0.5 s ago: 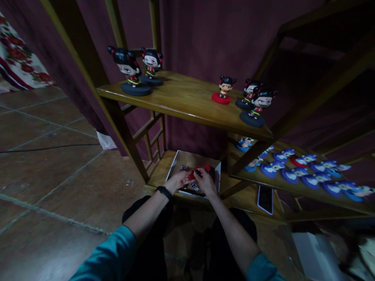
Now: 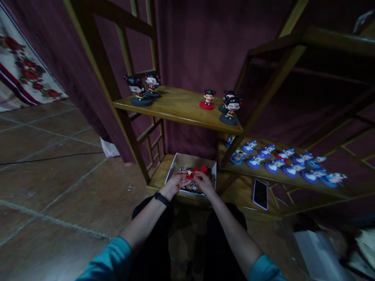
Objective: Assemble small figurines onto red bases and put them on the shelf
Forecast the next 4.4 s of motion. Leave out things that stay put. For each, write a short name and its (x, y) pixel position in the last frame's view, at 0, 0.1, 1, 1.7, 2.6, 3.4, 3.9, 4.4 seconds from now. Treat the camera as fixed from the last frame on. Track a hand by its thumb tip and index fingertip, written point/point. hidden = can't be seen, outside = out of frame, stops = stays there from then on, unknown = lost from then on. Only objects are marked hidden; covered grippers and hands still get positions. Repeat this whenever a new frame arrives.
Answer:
small black-haired figurine in red: (190, 173) (190, 174) (195, 185) (197, 183) (194, 181) stops
round red base: (190, 177) (190, 179) (195, 191) (196, 189) (194, 186) stops
left hand: (188, 176)/(188, 173) (188, 177)/(188, 174) (196, 188)/(194, 185) (195, 187)/(194, 183) stops
right hand: (195, 178)/(194, 174) (195, 179)/(194, 175) (194, 188)/(196, 187) (196, 186)/(198, 185) (196, 186)/(196, 178) (197, 184)/(196, 181) (198, 186)/(197, 182) (196, 188)/(197, 182)

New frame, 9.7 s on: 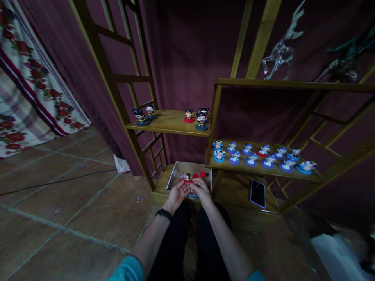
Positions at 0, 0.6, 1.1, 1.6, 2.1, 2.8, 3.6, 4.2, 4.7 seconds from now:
small black-haired figurine in red: (187, 177) (191, 178) (195, 180) (195, 180) (195, 180) (192, 179) stops
left hand: (184, 182)/(188, 180) (189, 185)/(188, 178) (191, 187)/(190, 179) (192, 188)/(191, 179) (193, 189)/(190, 179) (189, 185)/(190, 179) (187, 185)/(189, 180) (187, 183)/(189, 181) (190, 186)/(189, 181)

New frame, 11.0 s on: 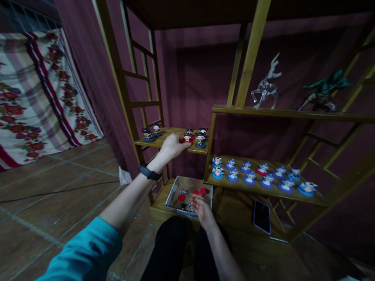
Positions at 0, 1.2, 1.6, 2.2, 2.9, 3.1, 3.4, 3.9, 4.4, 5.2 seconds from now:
small pale-faced figurine: (190, 208) (190, 208) (190, 208) (190, 208) (190, 208) (193, 205) (193, 201) (203, 182) (196, 185) (192, 186)
round red base: (182, 197) (182, 197) (182, 197) (182, 197) (182, 197) (182, 197) (183, 196) (184, 193) (186, 191) (188, 188)
left hand: (191, 144)/(187, 146) (188, 206)/(189, 206) (190, 204)/(192, 204) (181, 198)/(184, 197) (178, 195)/(181, 195) (180, 196)/(183, 195) (180, 193)/(182, 190) (182, 198)/(186, 193) (186, 193)/(188, 189) (187, 188)/(187, 187)
right hand: (196, 199)/(195, 196) (196, 200)/(195, 199) (198, 205)/(195, 202) (199, 204)/(197, 204) (192, 207)/(192, 204) (194, 208)/(193, 206) (194, 204)/(193, 202) (200, 183)/(203, 182) (194, 185)/(198, 184) (192, 186)/(194, 184)

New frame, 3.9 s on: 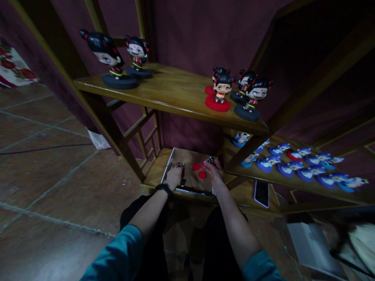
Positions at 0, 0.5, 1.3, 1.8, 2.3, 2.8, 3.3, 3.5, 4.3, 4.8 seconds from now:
small pale-faced figurine: (210, 161) (201, 164) (196, 164) (192, 165) (195, 165) (194, 168) (194, 167) (193, 169) (194, 168) (190, 169)
round red base: (183, 170) (185, 167) (189, 165) (187, 163) (188, 164) (188, 166) (187, 167) (187, 170) (188, 168) (187, 173)
left hand: (180, 175)/(184, 168) (186, 171)/(188, 165) (189, 167)/(189, 164) (188, 164)/(188, 163) (190, 167)/(190, 165) (190, 168)/(188, 167) (190, 167)/(188, 168) (190, 168)/(187, 168) (191, 169)/(189, 169) (188, 169)/(185, 169)
right hand: (207, 162)/(209, 160) (200, 165)/(203, 163) (197, 165)/(197, 161) (193, 167)/(194, 163) (193, 168)/(193, 165) (193, 169)/(190, 167) (193, 168)/(191, 167) (193, 169)/(189, 168) (193, 170)/(190, 167) (190, 174)/(186, 165)

